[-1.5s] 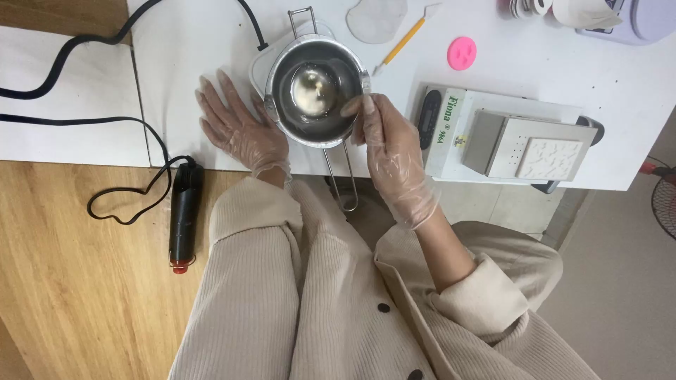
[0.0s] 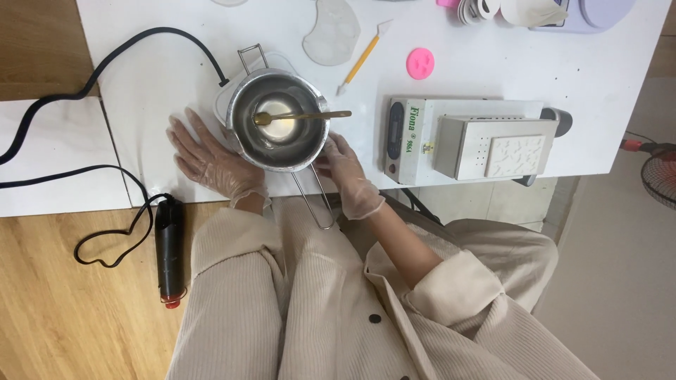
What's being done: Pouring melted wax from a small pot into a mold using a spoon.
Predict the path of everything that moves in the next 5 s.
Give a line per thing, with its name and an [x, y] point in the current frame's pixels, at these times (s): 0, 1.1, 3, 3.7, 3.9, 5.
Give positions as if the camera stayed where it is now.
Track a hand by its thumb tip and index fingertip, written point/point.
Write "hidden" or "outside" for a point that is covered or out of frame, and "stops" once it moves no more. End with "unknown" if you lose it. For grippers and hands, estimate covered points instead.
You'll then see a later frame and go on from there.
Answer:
stainless steel melting pot: [278, 120] [278, 120] [383, 220] [574, 194] [580, 179] [565, 174]
long gold spoon: [302, 116] [302, 116] [386, 197] [541, 183] [545, 178] [559, 171]
left hand: [257, 128]/[186, 109] [262, 131]/[186, 108] [309, 222]/[319, 242] [480, 244]/[461, 263] [484, 243]/[464, 260] [474, 235]/[461, 252]

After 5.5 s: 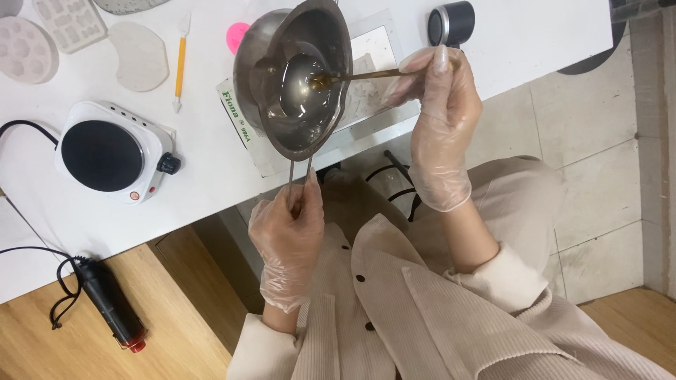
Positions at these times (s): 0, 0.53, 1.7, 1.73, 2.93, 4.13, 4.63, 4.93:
stainless steel melting pot: [296, 80] [279, 82] [276, 90] [275, 90] [283, 89] [270, 91] [282, 88] [290, 88]
long gold spoon: [382, 74] [394, 78] [399, 109] [399, 110] [394, 85] [408, 110] [373, 80] [369, 83]
right hand: [444, 56]/[410, 75] [456, 55]/[422, 76] [451, 113]/[433, 118] [446, 116]/[431, 120] [456, 65]/[425, 82] [456, 112]/[435, 118] [438, 68]/[408, 81] [431, 64]/[401, 80]

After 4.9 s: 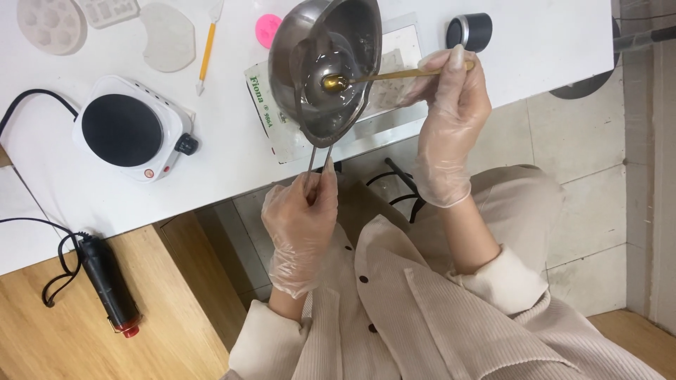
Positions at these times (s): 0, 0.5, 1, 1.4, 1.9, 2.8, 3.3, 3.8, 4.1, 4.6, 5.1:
stainless steel melting pot: [325, 71] [302, 67] [292, 75] [220, 97] [131, 125] [116, 124] [155, 131] stops
long gold spoon: [397, 75] [439, 83] [434, 92] [431, 106] [451, 84] [450, 96] [428, 104] [424, 105] [423, 97] [425, 111] [427, 124]
left hand: [328, 170]/[319, 197] [316, 164]/[309, 189] [309, 170]/[302, 196] [271, 185]/[271, 224] [207, 192]/[214, 230] [175, 172]/[189, 186] [165, 186]/[156, 189] [269, 168]/[253, 150] [264, 130]/[245, 105] [265, 133]/[252, 105] [266, 134]/[254, 107]
right hand: [460, 59]/[428, 74] [502, 67]/[466, 83] [490, 84]/[461, 97] [474, 108]/[456, 110] [514, 74]/[479, 88] [502, 98]/[478, 105] [464, 109]/[456, 111] [468, 104]/[453, 110] [466, 102]/[456, 112] [468, 136]/[464, 122] [461, 142]/[467, 122]

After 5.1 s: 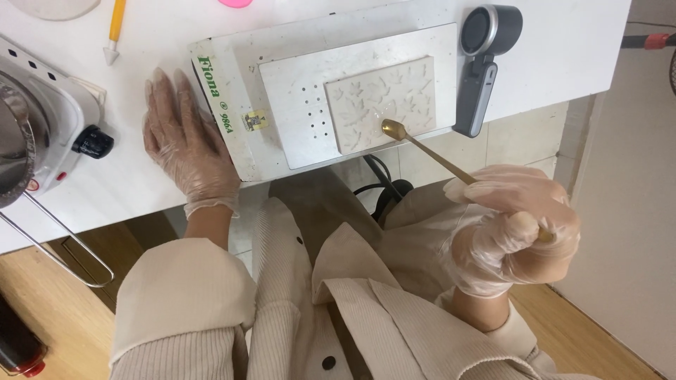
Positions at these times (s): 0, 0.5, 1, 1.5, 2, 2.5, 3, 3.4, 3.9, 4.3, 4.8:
long gold spoon: [459, 174] [437, 190] [421, 194] [419, 190] [433, 183] [429, 182] [413, 183] [485, 176] [480, 158] stops
right hand: [514, 220]/[515, 183] [444, 257]/[437, 216] [409, 251]/[423, 219] [409, 246]/[419, 216] [444, 205]/[447, 192] [434, 230]/[433, 202] [416, 209]/[437, 189] [564, 224]/[542, 187] [551, 208]/[518, 178] [549, 208]/[533, 177] [544, 208]/[528, 173]

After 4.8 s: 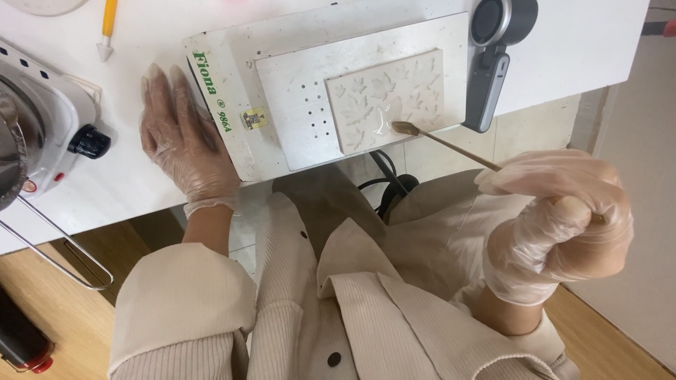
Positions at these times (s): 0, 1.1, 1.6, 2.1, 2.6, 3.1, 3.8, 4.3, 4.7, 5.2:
long gold spoon: [490, 165] [474, 180] [476, 179] [489, 174] [491, 167] [493, 175] [455, 175] [476, 172] [499, 168] [465, 174]
right hand: [558, 216]/[540, 177] [528, 243]/[510, 193] [534, 268]/[499, 203] [568, 240]/[540, 191] [556, 232]/[511, 183] [570, 244]/[538, 194] [498, 246]/[483, 189] [529, 236]/[515, 184] [587, 245]/[556, 186] [527, 253]/[488, 194]

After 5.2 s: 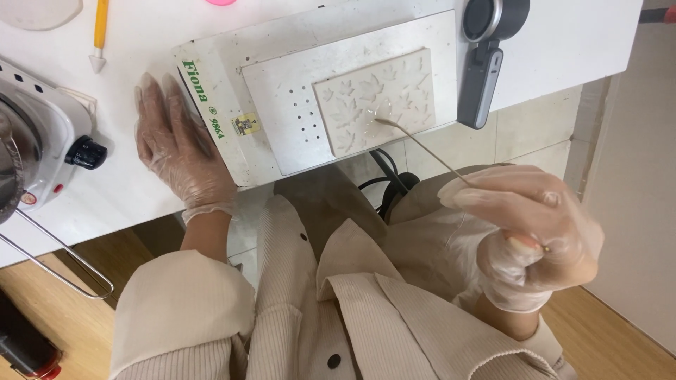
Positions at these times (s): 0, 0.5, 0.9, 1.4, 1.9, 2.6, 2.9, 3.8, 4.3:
long gold spoon: [455, 172] [444, 179] [468, 166] [453, 174] [465, 178] [475, 177] [484, 188] [483, 180] [483, 181]
left hand: [195, 122]/[171, 82] [196, 125]/[172, 82] [191, 128]/[171, 83] [195, 124]/[173, 82] [193, 124]/[174, 82] [193, 123]/[171, 82] [196, 124]/[171, 86] [218, 124]/[172, 87] [205, 124]/[171, 85]
right hand: [516, 251]/[479, 192] [460, 228]/[454, 187] [495, 219]/[483, 178] [469, 225]/[466, 182] [487, 230]/[476, 190] [518, 244]/[505, 206] [511, 233]/[501, 212] [510, 215]/[498, 207] [518, 215]/[498, 210]

